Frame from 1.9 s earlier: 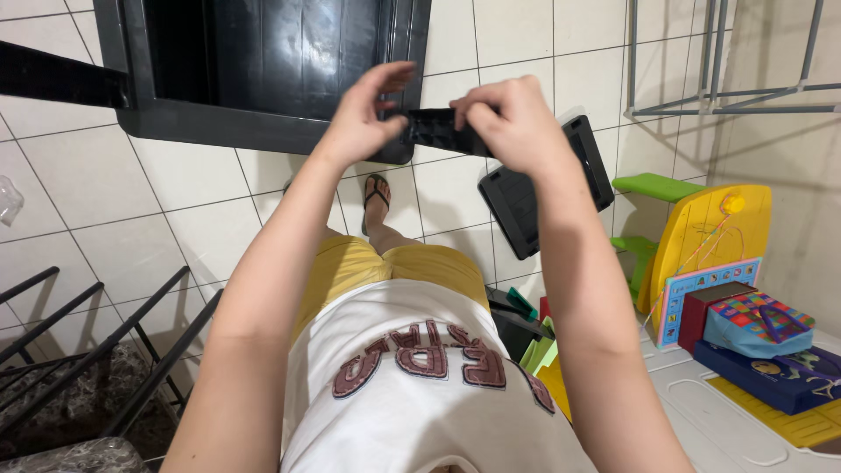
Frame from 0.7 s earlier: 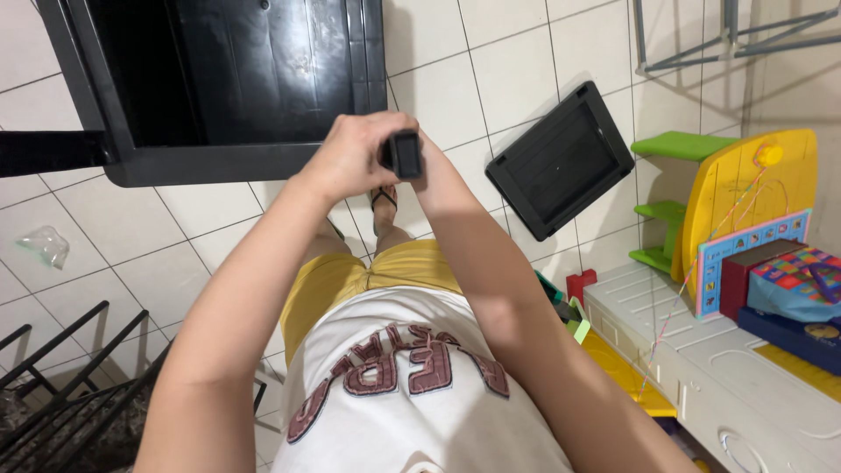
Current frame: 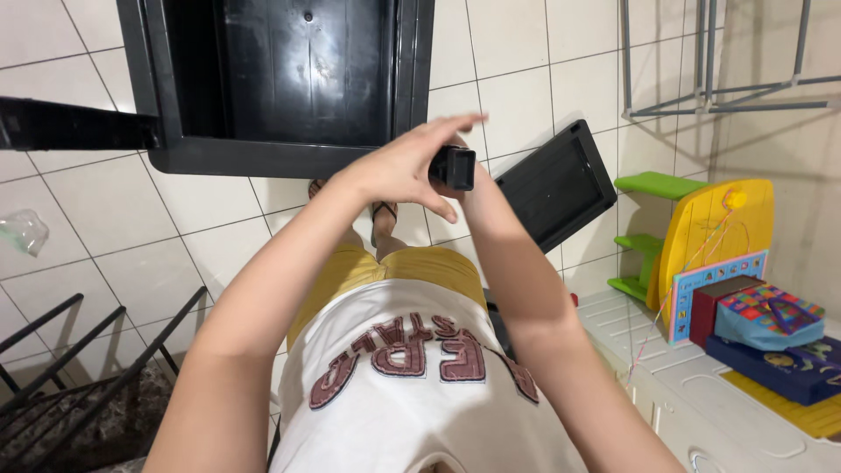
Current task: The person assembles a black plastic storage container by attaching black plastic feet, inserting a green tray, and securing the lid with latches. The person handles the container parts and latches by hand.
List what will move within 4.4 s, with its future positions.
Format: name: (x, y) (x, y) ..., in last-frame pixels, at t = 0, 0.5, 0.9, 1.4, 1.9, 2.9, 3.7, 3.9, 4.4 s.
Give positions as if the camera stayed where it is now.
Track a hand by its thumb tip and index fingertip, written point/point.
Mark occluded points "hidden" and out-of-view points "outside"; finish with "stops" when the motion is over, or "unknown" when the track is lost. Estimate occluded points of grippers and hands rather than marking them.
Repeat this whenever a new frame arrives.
black plastic support post: (452, 167) (423, 159) (428, 175) (441, 177) (435, 157) (400, 144) (498, 122) stops
left hand: (450, 220)/(484, 117) (400, 117)/(413, 123) (402, 132)/(432, 138) (432, 136)/(439, 149) (379, 143)/(378, 148) (312, 155)/(292, 131) (35, 69)/(50, 90) (49, 78)/(58, 99) (185, 167)/(162, 198)
right hand: (433, 116)/(413, 120) (436, 132)/(426, 143) (438, 131)/(417, 135) (445, 131)/(425, 144) (442, 121)/(437, 109) (384, 130)/(395, 80) (131, 175)/(121, 85) (234, 181)/(217, 117) (314, 181)/(288, 156)

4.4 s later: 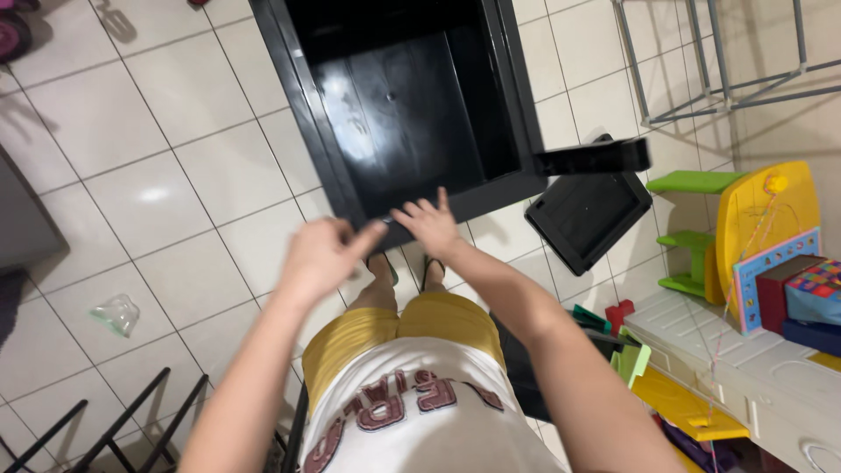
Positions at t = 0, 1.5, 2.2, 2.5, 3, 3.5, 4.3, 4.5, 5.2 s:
left hand: (382, 228)/(352, 257) outside outside outside outside outside outside outside outside
right hand: (419, 227)/(393, 209) (392, 440)/(346, 429) outside outside outside outside outside outside outside

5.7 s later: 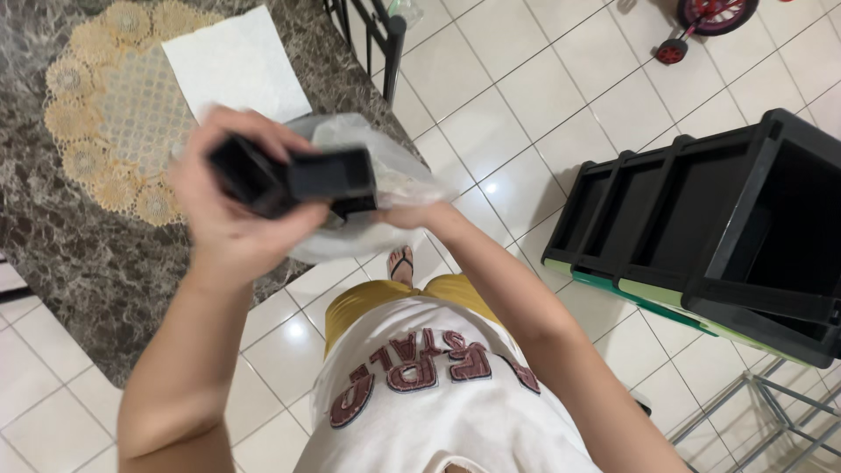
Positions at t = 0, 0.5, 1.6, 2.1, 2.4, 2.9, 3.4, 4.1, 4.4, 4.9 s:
black plastic support post: (250, 175) (503, 98) (807, 135) (836, 83) (788, 62) (767, 89) (760, 105) outside (819, 97) (813, 107)
black plastic support post: (330, 176) (625, 82) (830, 175) (839, 158) (749, 204) (758, 196) (775, 199) stops
translucent plastic bag: (361, 184) (579, 217) hidden hidden hidden hidden hidden hidden hidden hidden
left hand: (323, 192)/(279, 140) (610, 154)/(674, 56) (832, 114)/(819, 135) outside/(840, 103) (812, 60)/(789, 85) (789, 90)/(769, 106) (796, 105)/(763, 114) outside outside outside
right hand: (366, 219)/(343, 192) (452, 173)/(436, 154) (827, 175)/(812, 167) (832, 156)/(827, 159) (748, 204)/(728, 195) (744, 203)/(767, 213) (741, 137)/(765, 131) (751, 144)/(755, 143) (781, 124)/(781, 102) (780, 119)/(778, 113)

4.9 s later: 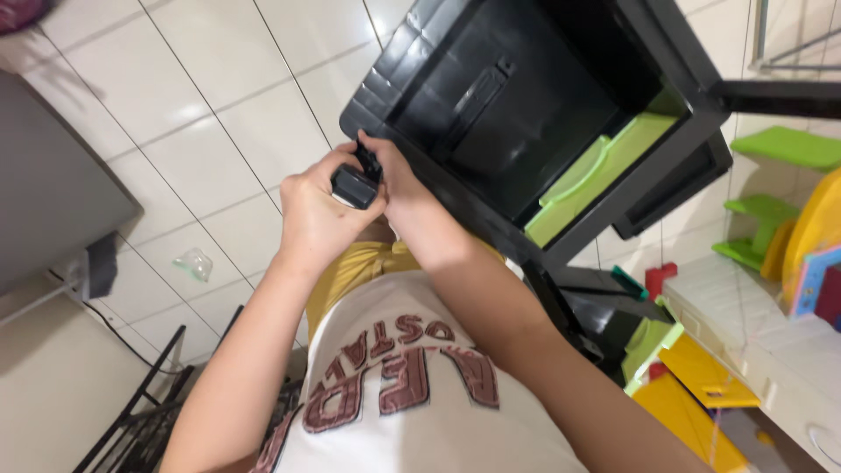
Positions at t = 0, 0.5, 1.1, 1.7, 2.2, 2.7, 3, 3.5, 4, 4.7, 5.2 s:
black plastic support post: (357, 179) (370, 200) (370, 187) (381, 160) (401, 160) stops
black plastic support post: (478, 105) (478, 105) (478, 105) (483, 95) outside outside outside outside outside outside outside
left hand: (384, 189)/(363, 172) (385, 227)/(371, 164) (331, 159)/(351, 187) (318, 171)/(351, 198) (361, 94)/(362, 80) outside outside outside outside outside outside
right hand: (363, 132)/(356, 148) (395, 173)/(420, 129) (395, 169)/(413, 126) (445, 131)/(456, 110) (485, 67)/(593, 10) (409, 0)/outside outside outside outside outside outside

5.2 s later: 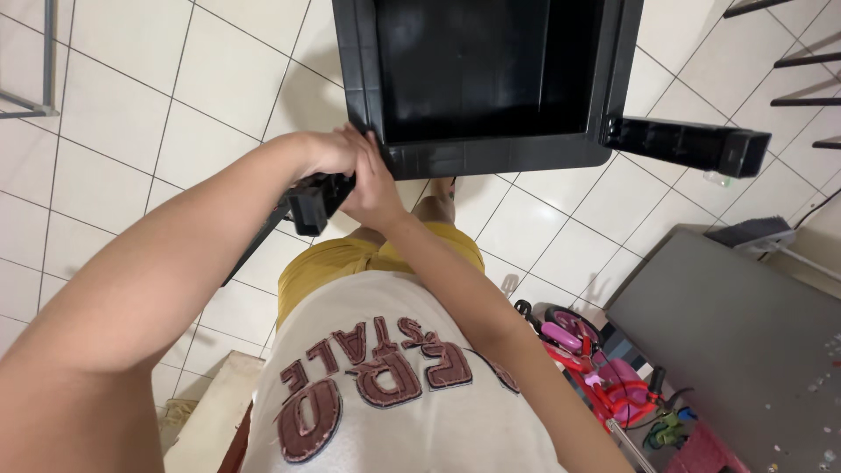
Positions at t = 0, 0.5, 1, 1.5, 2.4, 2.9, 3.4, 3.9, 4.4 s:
black plastic support post: (319, 200) (340, 206) (338, 175) (350, 165) (335, 143) stops
left hand: (352, 166)/(351, 165) (372, 163)/(364, 158) (356, 130)/(335, 113) (341, 113)/(341, 110) (339, 92)/(263, 3) (371, 113)/(333, 48) (373, 110)/(340, 63) (355, 123)/(323, 89) (780, 64)/(755, 17)
right hand: (325, 192)/(344, 134) (329, 179)/(334, 140) (335, 180)/(346, 115) (324, 185)/(319, 126) outside (726, 71)/(790, 29) (702, 76)/(736, 39) (678, 110)/(690, 69) outside

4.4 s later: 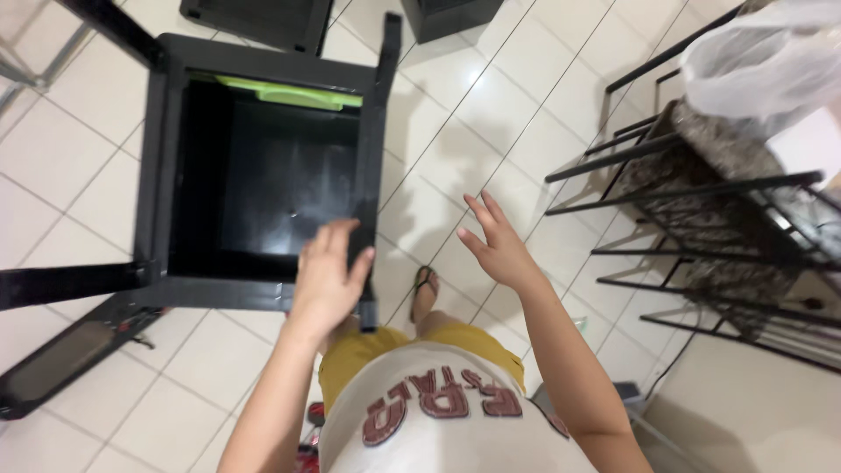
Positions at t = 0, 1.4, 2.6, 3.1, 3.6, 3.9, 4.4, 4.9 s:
black drawer with light green front: (451, 16) (451, 16) (451, 16) outside outside outside outside outside
left hand: (366, 250)/(350, 219) outside outside outside outside/(408, 7) outside outside outside
right hand: (459, 230)/(465, 196) (371, 32)/outside outside outside outside outside outside outside

